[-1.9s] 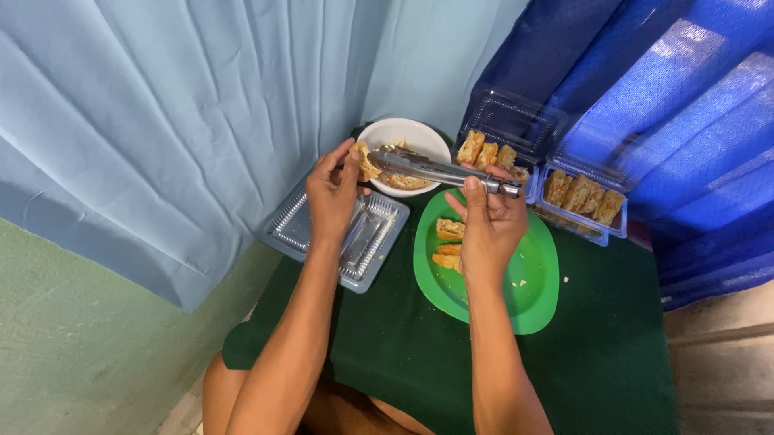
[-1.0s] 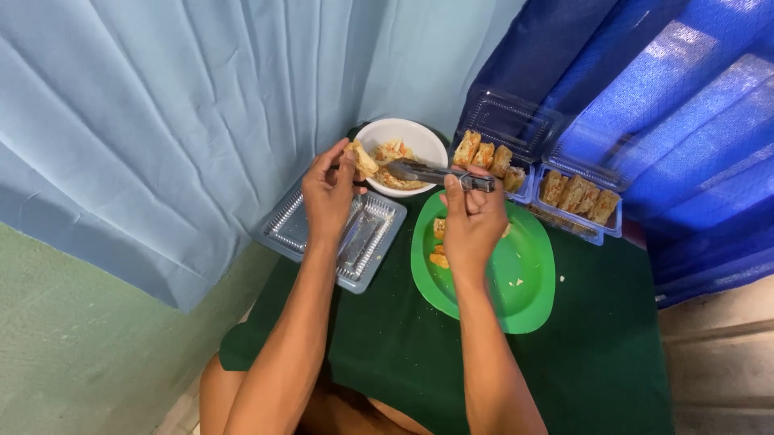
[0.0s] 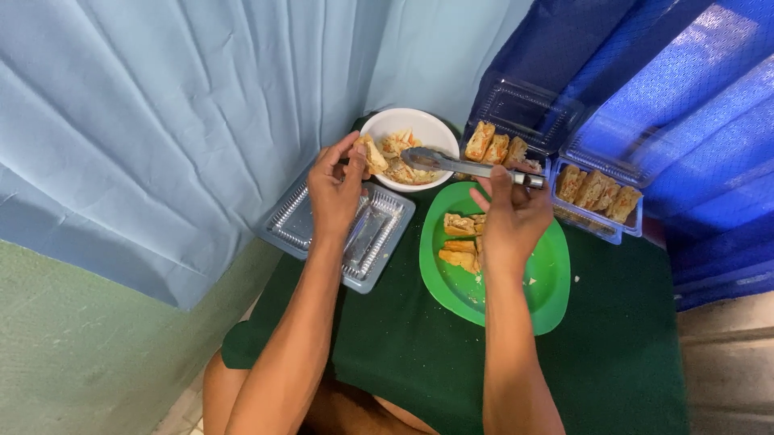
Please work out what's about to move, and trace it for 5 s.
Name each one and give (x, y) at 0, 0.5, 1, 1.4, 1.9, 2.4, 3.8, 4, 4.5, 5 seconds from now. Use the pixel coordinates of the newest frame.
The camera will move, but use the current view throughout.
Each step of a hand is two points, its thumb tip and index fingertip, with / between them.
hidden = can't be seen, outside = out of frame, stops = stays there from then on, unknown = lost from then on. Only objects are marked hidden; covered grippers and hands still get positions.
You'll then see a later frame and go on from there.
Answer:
metal tongs: (469, 168) (448, 164) (470, 164) (445, 173) (471, 167) (468, 165) (455, 163) (455, 166) (459, 171) (477, 170)
right hand: (501, 169)/(513, 166) (486, 171)/(503, 163) (505, 174)/(523, 170) (457, 173)/(476, 166) (506, 173)/(521, 167) (504, 174)/(520, 165) (495, 169)/(505, 165) (492, 172)/(503, 166) (495, 179)/(508, 172) (507, 180)/(527, 176)

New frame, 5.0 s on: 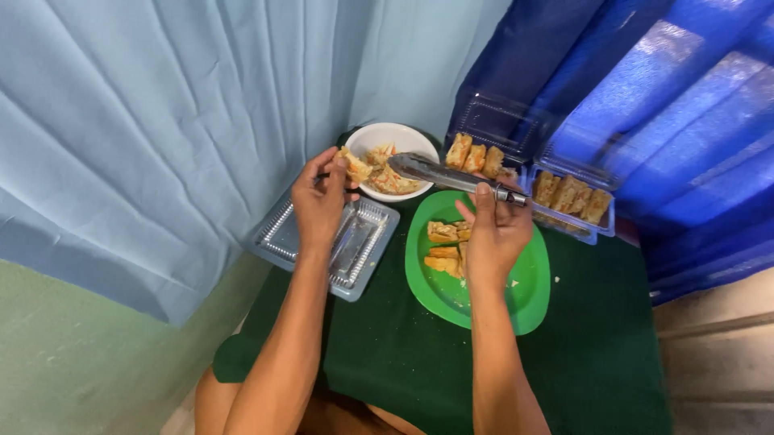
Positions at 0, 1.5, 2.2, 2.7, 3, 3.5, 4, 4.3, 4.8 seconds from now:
metal tongs: (456, 179) (449, 179) (429, 180) (437, 182) (466, 175) (457, 176) (462, 175) (461, 176) (453, 180)
left hand: (340, 162)/(336, 150) (364, 186)/(358, 161) (351, 175)/(339, 156) (355, 174)/(344, 156) (358, 175)/(347, 160) (368, 182)/(360, 161) stops
right hand: (484, 188)/(503, 183) (468, 190)/(492, 173) (436, 182)/(456, 171) (447, 180)/(462, 175) (494, 181)/(506, 176) (489, 180)/(501, 169) (489, 182)/(505, 171) (480, 185)/(503, 168) (460, 192)/(485, 173)

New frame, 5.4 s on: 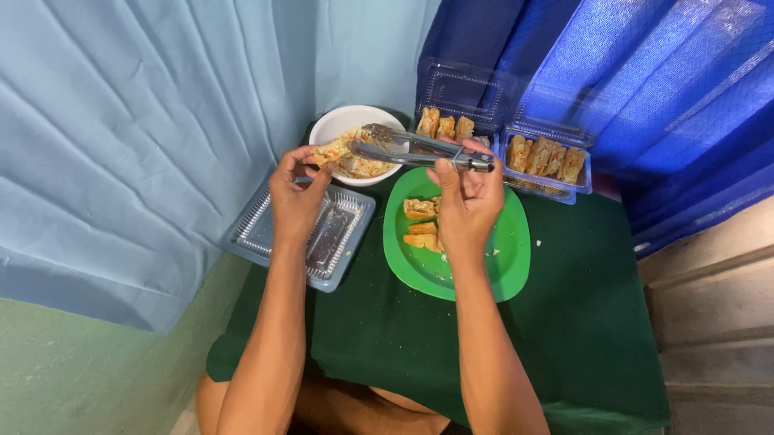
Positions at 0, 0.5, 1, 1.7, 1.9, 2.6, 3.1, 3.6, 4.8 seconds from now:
metal tongs: (423, 150) (421, 114) (397, 120) (381, 125) (397, 113) (411, 101) (382, 137) (394, 110) (406, 108)
piece of fried stuffed tofu: (329, 153) (316, 145) stops
left hand: (333, 167)/(319, 150) (321, 160)/(306, 148) stops
right hand: (440, 160)/(465, 140) (430, 116)/(451, 97) (395, 117)/(410, 96) (384, 119)/(396, 99) (400, 105)/(419, 86) (422, 78)/(443, 65) (406, 111)/(418, 120) (398, 102)/(416, 82) (421, 97)/(439, 87)

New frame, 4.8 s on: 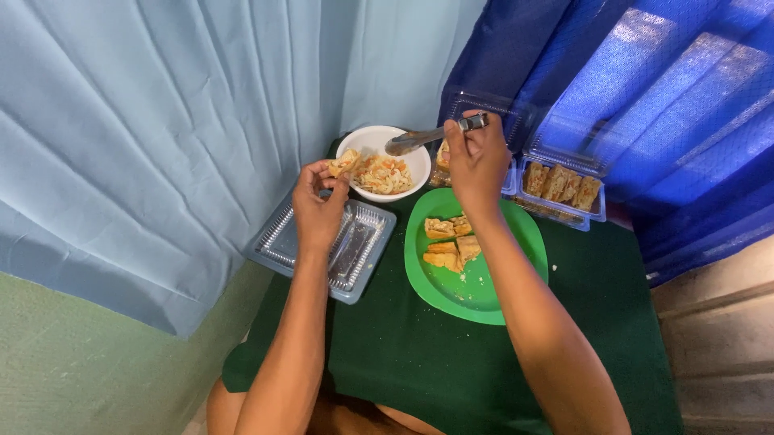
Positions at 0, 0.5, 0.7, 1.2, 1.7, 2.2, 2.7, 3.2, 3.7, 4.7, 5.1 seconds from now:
metal tongs: (435, 134) (419, 140) (435, 137) (421, 154) (437, 157) (452, 159) (416, 142) (445, 146) (446, 150) (480, 144) (430, 167)
right hand: (450, 125)/(466, 116) (427, 133)/(437, 123) (457, 126)/(471, 121) (459, 150)/(474, 141) (471, 158)/(488, 148) (478, 158)/(495, 153) (433, 129)/(445, 123) (486, 137)/(497, 135) (487, 156)/(502, 150) (492, 165)/(523, 160) (441, 175)/(462, 163)

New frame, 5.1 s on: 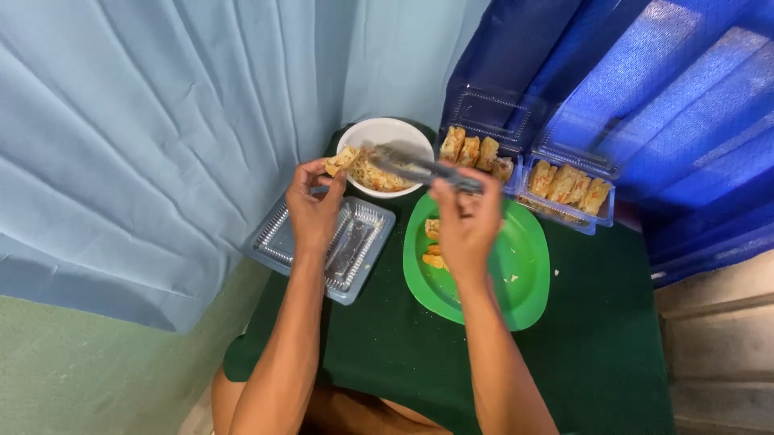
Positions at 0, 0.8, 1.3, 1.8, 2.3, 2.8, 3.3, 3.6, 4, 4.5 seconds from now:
metal tongs: (426, 169) (456, 153) (432, 130) (425, 137) (432, 123) (414, 141) (422, 146) (452, 133) (427, 150) (441, 145)
right hand: (438, 178)/(461, 166) (471, 160)/(494, 150) (448, 126)/(465, 111) (433, 126)/(447, 106) (435, 122)/(446, 105) (413, 139)/(426, 124) (424, 142)/(435, 132) (477, 131)/(486, 122) (448, 145)/(460, 134) (464, 145)/(479, 133)

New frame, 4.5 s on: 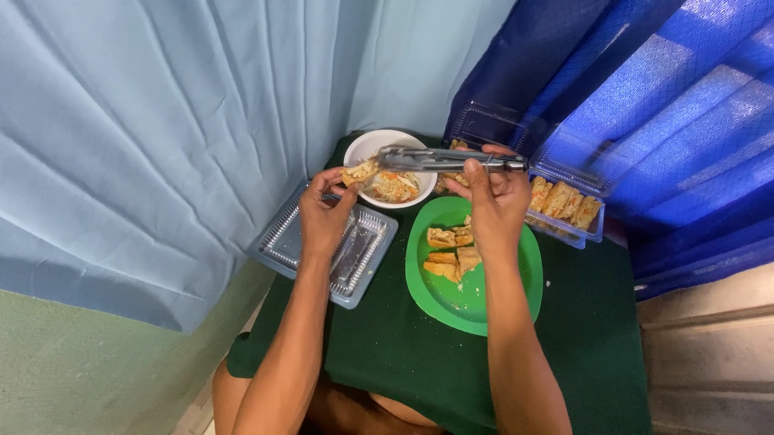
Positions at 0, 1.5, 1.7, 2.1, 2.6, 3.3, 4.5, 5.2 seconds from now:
metal tongs: (451, 161) (437, 167) (430, 170) (453, 169) (424, 176) (427, 177) (422, 186) (444, 173)
right hand: (474, 162)/(487, 151) (468, 165)/(479, 159) (457, 173)/(468, 164) (477, 172)/(491, 165) (427, 178)/(441, 166) (455, 177)/(467, 170) (423, 197)/(444, 183) (459, 180)/(481, 170)

